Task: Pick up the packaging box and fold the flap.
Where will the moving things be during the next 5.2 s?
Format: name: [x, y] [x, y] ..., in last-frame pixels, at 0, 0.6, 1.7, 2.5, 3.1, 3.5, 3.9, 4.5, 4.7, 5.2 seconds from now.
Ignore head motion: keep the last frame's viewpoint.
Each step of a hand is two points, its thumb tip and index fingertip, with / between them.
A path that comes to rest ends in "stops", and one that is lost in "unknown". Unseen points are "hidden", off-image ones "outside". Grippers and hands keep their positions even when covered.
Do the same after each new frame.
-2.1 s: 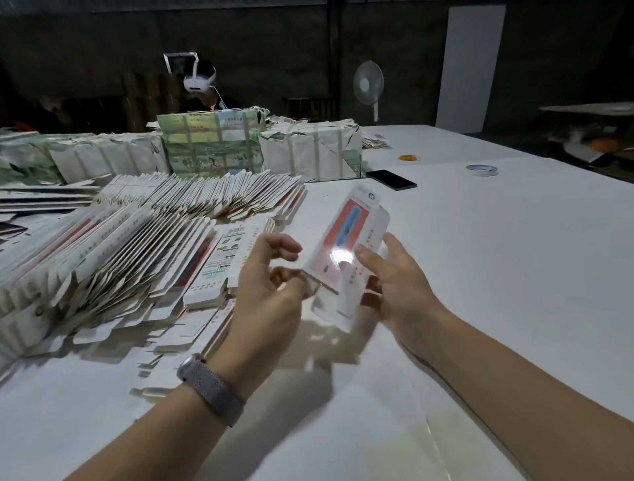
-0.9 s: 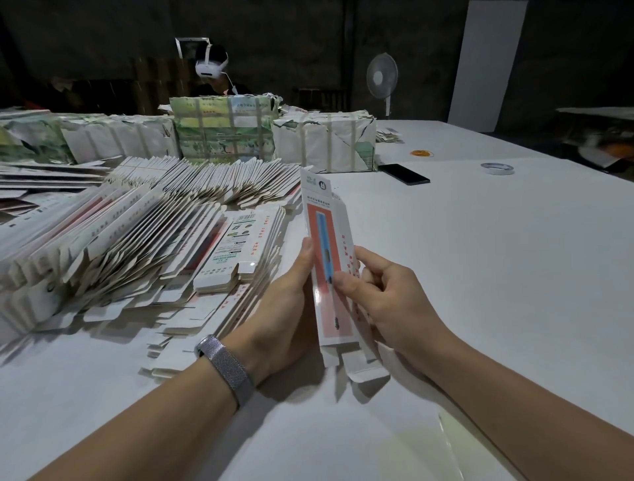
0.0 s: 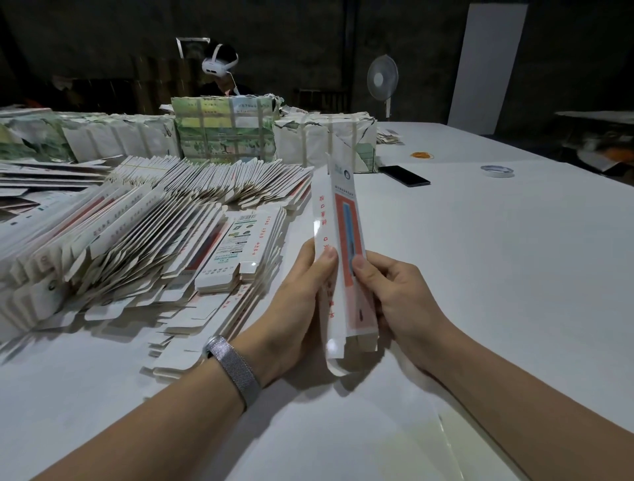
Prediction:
white and red toothbrush box: [345, 266] [340, 215] [359, 247] [357, 264] [365, 271] [375, 274] [377, 278] [376, 282] [379, 283] [354, 304]
left hand: [339, 248]/[348, 240] [356, 267]/[319, 209] [344, 248]/[343, 208] [341, 229]/[313, 172] [349, 244]/[342, 192] [366, 255]/[363, 204] [363, 254]/[361, 195] [367, 253]/[357, 195] [369, 251]/[359, 187] [349, 241]/[349, 176]
right hand: [355, 257]/[333, 254] [332, 272]/[340, 211] [388, 226]/[391, 172] [366, 243]/[370, 170] [380, 266]/[381, 178] [387, 242]/[393, 208] [392, 223]/[403, 202] [386, 222]/[393, 197] [392, 219]/[397, 188] [385, 223]/[388, 204]

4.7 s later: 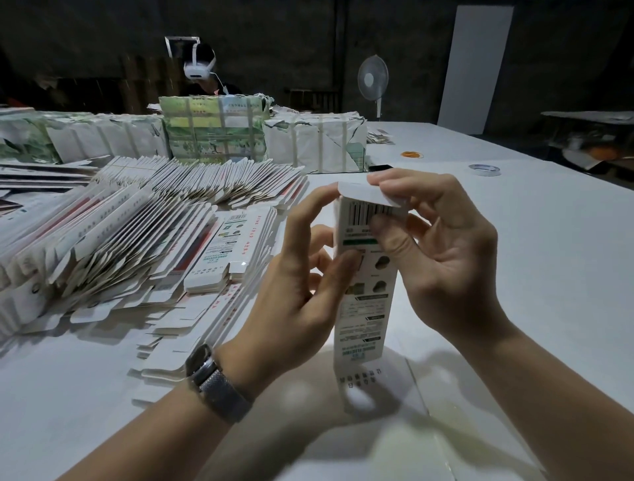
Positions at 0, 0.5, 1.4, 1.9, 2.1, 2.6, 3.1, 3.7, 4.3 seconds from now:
white and red toothbrush box: [366, 280] [341, 301] [324, 335] [325, 347] [326, 347] [330, 349] [333, 352] [321, 350] [329, 353]
left hand: [356, 248]/[345, 184] [336, 238]/[335, 174] [343, 263]/[362, 228] [341, 276]/[357, 253] [341, 276]/[357, 253] [354, 281]/[361, 242] [350, 285]/[361, 246] [338, 286]/[354, 255] [335, 285]/[347, 259]
right hand: [378, 216]/[382, 185] [371, 221]/[373, 202] [357, 237]/[368, 248] [353, 255]/[353, 259] [353, 254]/[354, 261] [361, 250]/[360, 262] [363, 253]/[365, 265] [373, 242]/[356, 262] [376, 228]/[360, 254]

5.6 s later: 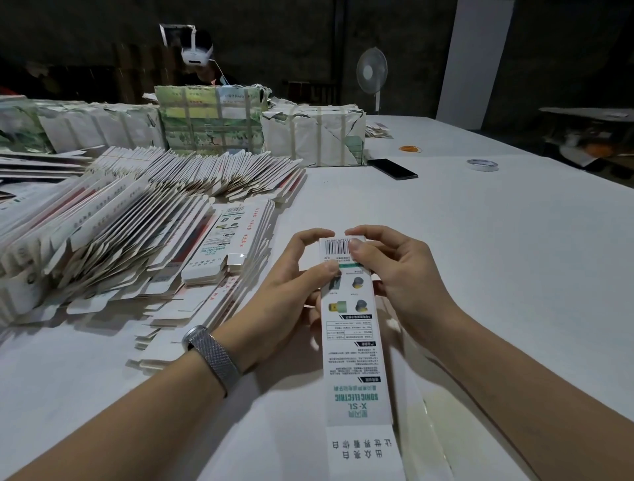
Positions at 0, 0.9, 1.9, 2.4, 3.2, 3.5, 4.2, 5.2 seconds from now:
white and red toothbrush box: [352, 332] [351, 328] [464, 266] outside outside hidden hidden hidden
white and red toothbrush box: [230, 236] [230, 236] [230, 236] [230, 236] [230, 236] [230, 236] [236, 240] [310, 201]
left hand: [336, 262]/[335, 240] [335, 259]/[336, 246] [322, 245]/[317, 234] [316, 270]/[322, 267] [335, 268]/[343, 263] [278, 265]/[269, 226] [255, 252]/[272, 241] [267, 203]/[260, 212]
right hand: [350, 243]/[345, 238] [350, 241]/[346, 240] [408, 241]/[405, 212] outside [453, 264]/[443, 255] [310, 274]/[301, 265] [319, 282]/[306, 281] [344, 227]/[333, 230]

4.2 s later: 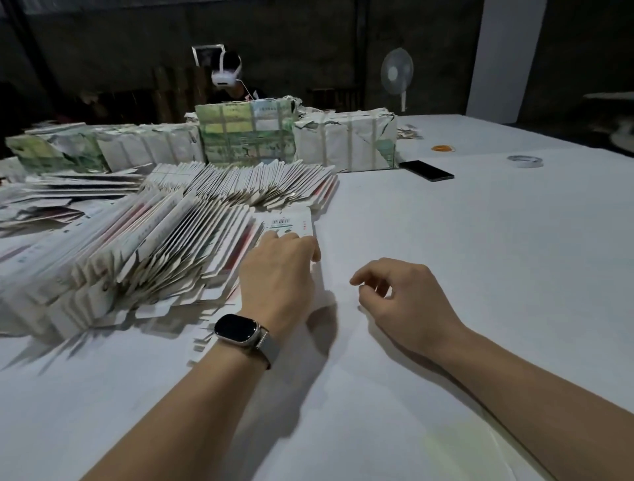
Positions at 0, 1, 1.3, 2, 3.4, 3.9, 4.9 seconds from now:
white and red toothbrush box: [279, 248] [353, 208] [403, 245] [377, 248] [377, 249] [382, 255] [391, 239]
left hand: [299, 259]/[315, 248] [313, 212]/[307, 221] [386, 285]/[375, 247] [367, 257]/[346, 216] [352, 217]/[390, 218] [356, 229]/[396, 221] [366, 224]/[373, 209]
right hand: [363, 287]/[350, 286] [387, 232]/[376, 236] [410, 228]/[399, 221] [403, 226]/[377, 216] [373, 238]/[393, 197] [388, 237]/[391, 198] [408, 217]/[413, 159]

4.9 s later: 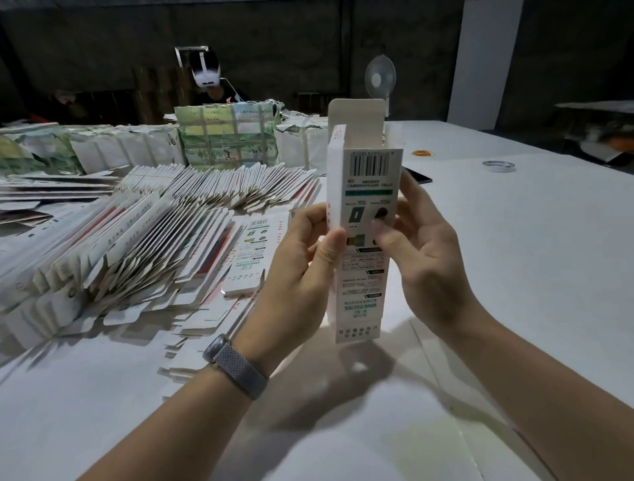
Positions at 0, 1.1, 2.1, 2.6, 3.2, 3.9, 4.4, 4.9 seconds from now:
white and red toothbrush box: [363, 241] [372, 311] [371, 311] [373, 314] [403, 339] [412, 341] [419, 343] [414, 349]
left hand: [337, 226]/[345, 212] [340, 234]/[355, 210] [342, 230]/[349, 211] [338, 223]/[356, 192] [345, 223]/[365, 190] [357, 239]/[369, 202] [365, 241]/[363, 184] [371, 244]/[383, 196]
right hand: [378, 220]/[382, 163] [373, 239]/[367, 211] [373, 234]/[366, 206] [382, 210]/[373, 205] [379, 212]/[370, 204] [374, 220]/[373, 218] [381, 212]/[382, 216] [387, 210]/[383, 215]

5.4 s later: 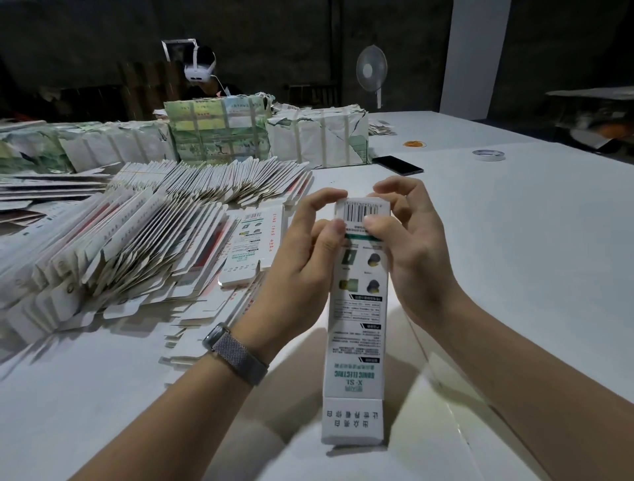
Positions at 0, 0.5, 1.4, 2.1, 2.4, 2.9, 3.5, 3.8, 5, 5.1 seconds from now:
white and red toothbrush box: [359, 298] [349, 292] [347, 269] outside outside outside hidden hidden hidden hidden
white and red toothbrush box: [254, 241] [254, 241] [254, 241] [254, 241] [254, 241] [254, 241] [254, 241] [262, 239] [343, 223] [343, 222]
left hand: [339, 222]/[347, 197] [334, 218]/[339, 195] [325, 224]/[330, 231] [339, 263]/[349, 244] unknown
right hand: [369, 216]/[376, 190] [361, 210]/[368, 198] [342, 231]/[354, 189] [623, 251]/[620, 226] outside [527, 230]/[521, 226] [342, 260]/[325, 253] [347, 262]/[330, 257] [352, 231]/[352, 204] [356, 228]/[366, 193]

